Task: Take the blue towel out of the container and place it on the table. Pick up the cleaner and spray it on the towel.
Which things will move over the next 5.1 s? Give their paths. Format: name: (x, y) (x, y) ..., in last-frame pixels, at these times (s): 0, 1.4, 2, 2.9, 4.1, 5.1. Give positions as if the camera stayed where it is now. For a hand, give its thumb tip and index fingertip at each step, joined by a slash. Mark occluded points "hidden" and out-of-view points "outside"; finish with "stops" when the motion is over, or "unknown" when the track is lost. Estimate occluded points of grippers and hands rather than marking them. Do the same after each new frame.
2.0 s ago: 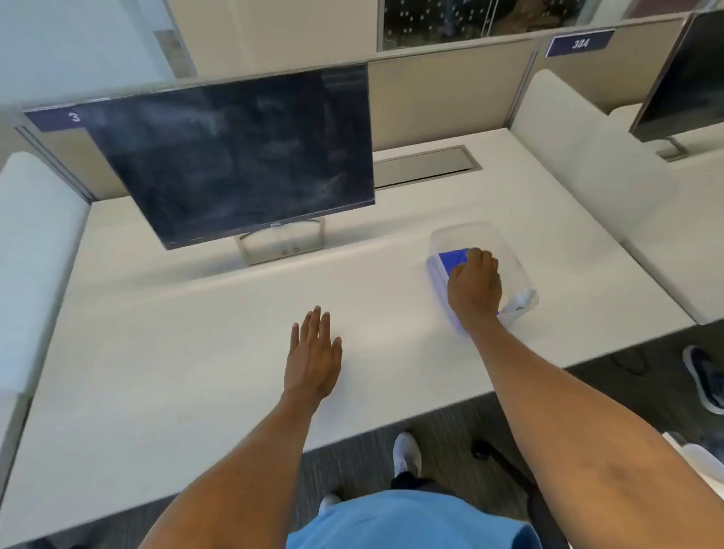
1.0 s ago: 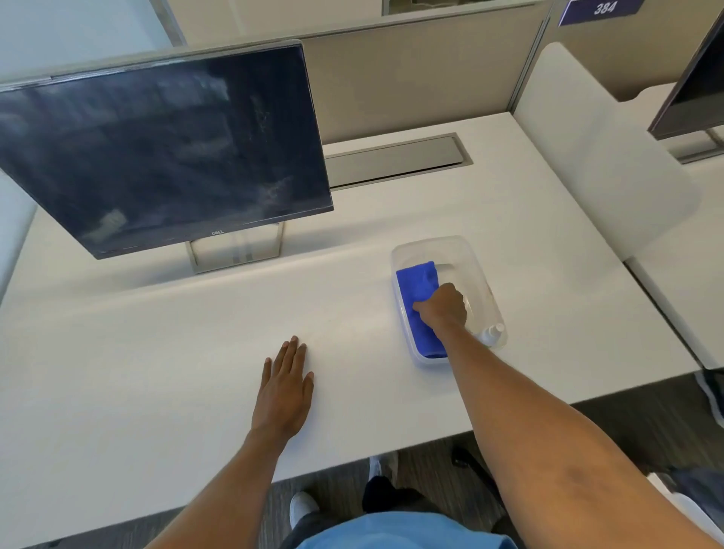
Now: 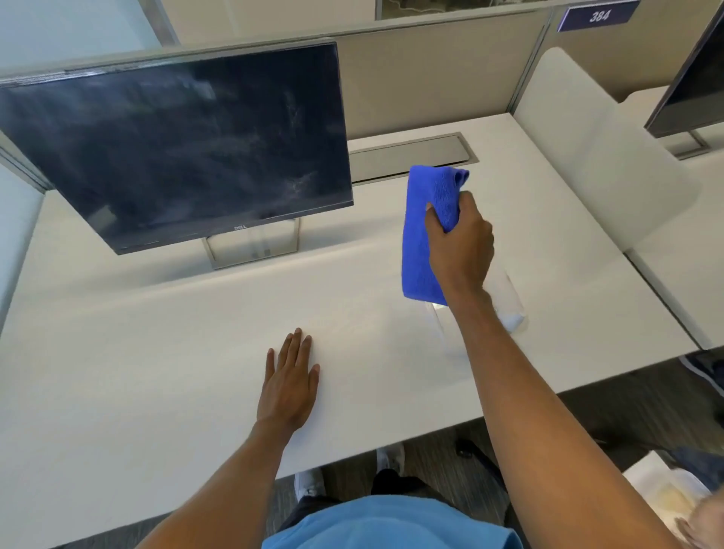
blue folded towel: (428, 233) (320, 339) stops
small white spray bottle: (512, 323) (512, 323) (510, 319) (508, 313) (369, 310) (347, 336)
left hand: (311, 363)/(303, 334) (264, 374)/(253, 346) (277, 366)/(267, 339) stops
right hand: (431, 207)/(447, 220) (316, 358)/(319, 323) (475, 313)/(495, 304) (500, 326)/(511, 305) (356, 296)/(358, 272) (334, 334)/(329, 313)

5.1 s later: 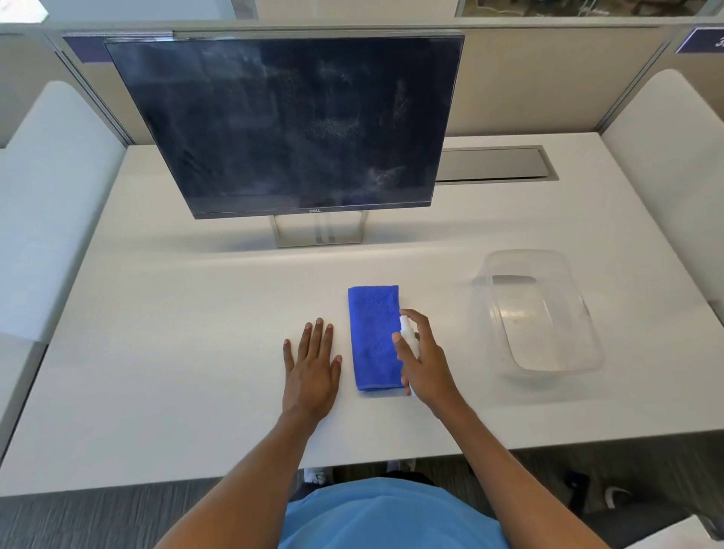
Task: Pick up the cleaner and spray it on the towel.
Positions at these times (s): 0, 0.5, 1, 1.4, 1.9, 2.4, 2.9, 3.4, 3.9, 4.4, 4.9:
small white spray bottle: (408, 338) (397, 329) (382, 311) (383, 310) (385, 322) (388, 334) (385, 338) (391, 334) (460, 331) (463, 335) (457, 339)
right hand: (399, 335)/(399, 314) (387, 331)/(391, 305) (379, 316)/(385, 293) (380, 317)/(386, 296) (388, 323)/(388, 296) (386, 345)/(391, 314) (385, 350)/(390, 321) (387, 344)/(398, 311) (446, 331)/(476, 308) (446, 337)/(474, 317) (422, 366)/(440, 357)

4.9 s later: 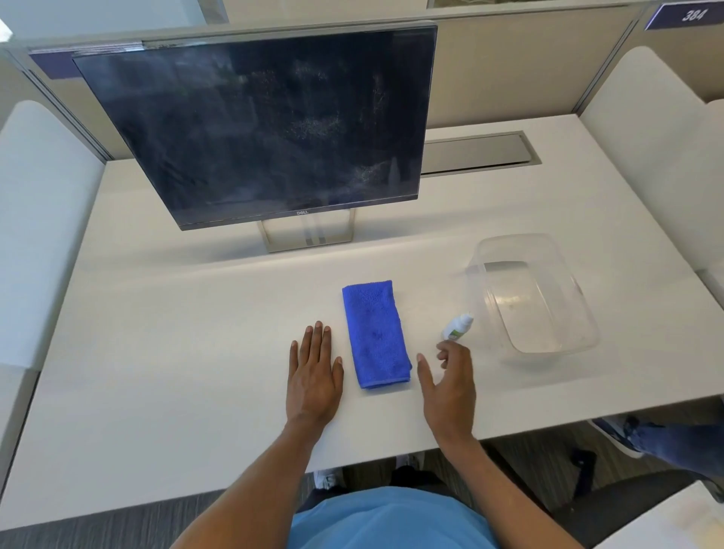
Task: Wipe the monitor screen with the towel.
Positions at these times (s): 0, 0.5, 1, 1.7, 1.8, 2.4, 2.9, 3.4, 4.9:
blue folded towel: (377, 334) (373, 333) (356, 324) (360, 233) (360, 222) (462, 62) (424, 81) (402, 152) (390, 185)
left hand: (334, 357)/(322, 327) (352, 328)/(344, 314) (343, 297)/(343, 302) (340, 181)/(339, 189) (344, 165)/(344, 174) (271, 54)/(253, 10) (268, 54)/(260, 32) (266, 56)/(260, 30) (268, 60)/(259, 29)
right hand: (422, 358)/(439, 348) (374, 324)/(395, 304) (348, 314)/(354, 306) (357, 203)/(351, 193) (361, 191)/(349, 184) (441, 97)/(463, 64) (415, 103)/(411, 36) (401, 159)/(360, 141) (394, 195)/(358, 190)

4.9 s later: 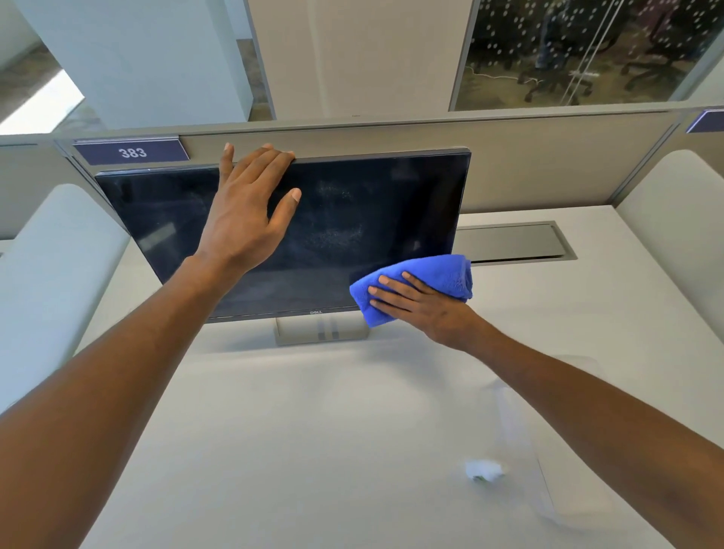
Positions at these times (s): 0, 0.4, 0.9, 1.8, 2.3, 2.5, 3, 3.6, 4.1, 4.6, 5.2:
blue folded towel: (412, 285) (430, 275) (443, 188) (429, 210) (386, 259) (376, 290) (447, 302) (366, 320) (430, 298) (420, 213) (391, 214)
left hand: (291, 185)/(285, 153) (290, 187)/(284, 154) (291, 185)/(285, 152) (287, 191)/(284, 154) (284, 192)/(284, 155) (284, 193)/(285, 156) (285, 192)/(285, 154) (287, 195)/(285, 155) (286, 195)/(285, 155) (279, 190)/(283, 151) (229, 186)/(227, 149)
right hand: (416, 304)/(377, 296) (439, 287)/(395, 284) (434, 204)/(404, 167) (429, 221)/(388, 204) (388, 270)/(345, 256) (384, 304)/(343, 297) (451, 319)/(411, 314) (371, 335)/(336, 325) (434, 308)/(395, 301) (412, 239)/(377, 205) (396, 222)/(393, 180)

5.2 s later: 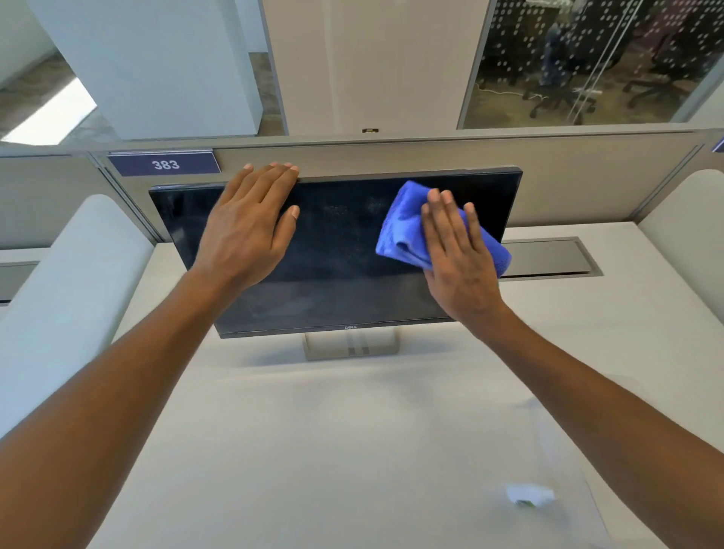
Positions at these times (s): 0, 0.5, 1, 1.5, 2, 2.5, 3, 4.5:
blue folded towel: (439, 231) (386, 224) (344, 306) (464, 223) (372, 223) (336, 297) (411, 234) (497, 202)
left hand: (283, 202)/(281, 165) (211, 194)/(213, 173) (207, 194)/(212, 173) (214, 198)/(216, 175) (215, 199)/(214, 176) (212, 199)/(214, 177) (215, 198)/(217, 177) (220, 201)/(217, 177)
right hand: (442, 239)/(444, 197) (377, 235)/(370, 188) (340, 319)/(302, 303) (468, 231)/(474, 186) (356, 235)/(358, 183) (327, 313)/(291, 293) (411, 238)/(382, 206) (495, 214)/(472, 178)

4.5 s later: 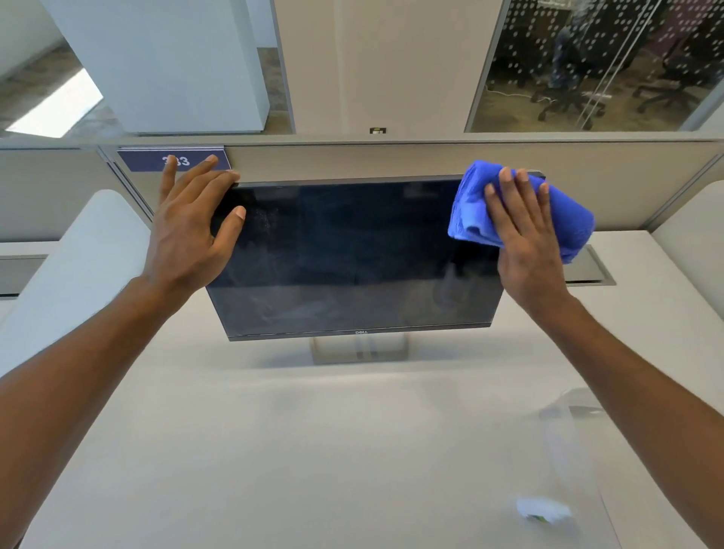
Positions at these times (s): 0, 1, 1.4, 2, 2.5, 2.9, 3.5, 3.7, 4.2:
blue folded towel: (520, 211) (404, 349) (383, 308) (411, 222) (292, 239) (297, 283) (357, 239) (302, 233) (242, 270)
left hand: (236, 202)/(233, 176) (236, 202)/(231, 175) (236, 201)/(233, 174) (184, 198)/(191, 170) (176, 210)/(193, 172) (174, 209)/(194, 173) (159, 214)/(179, 171) (158, 218)/(180, 173) (154, 207)/(179, 174)
right hand: (516, 223)/(495, 185) (416, 356)/(373, 352) (389, 309)/(342, 299) (402, 236)/(398, 190) (289, 257)/(252, 225) (298, 294)/(253, 272) (354, 253)/(337, 203) (295, 245)/(266, 202) (233, 285)/(197, 257)

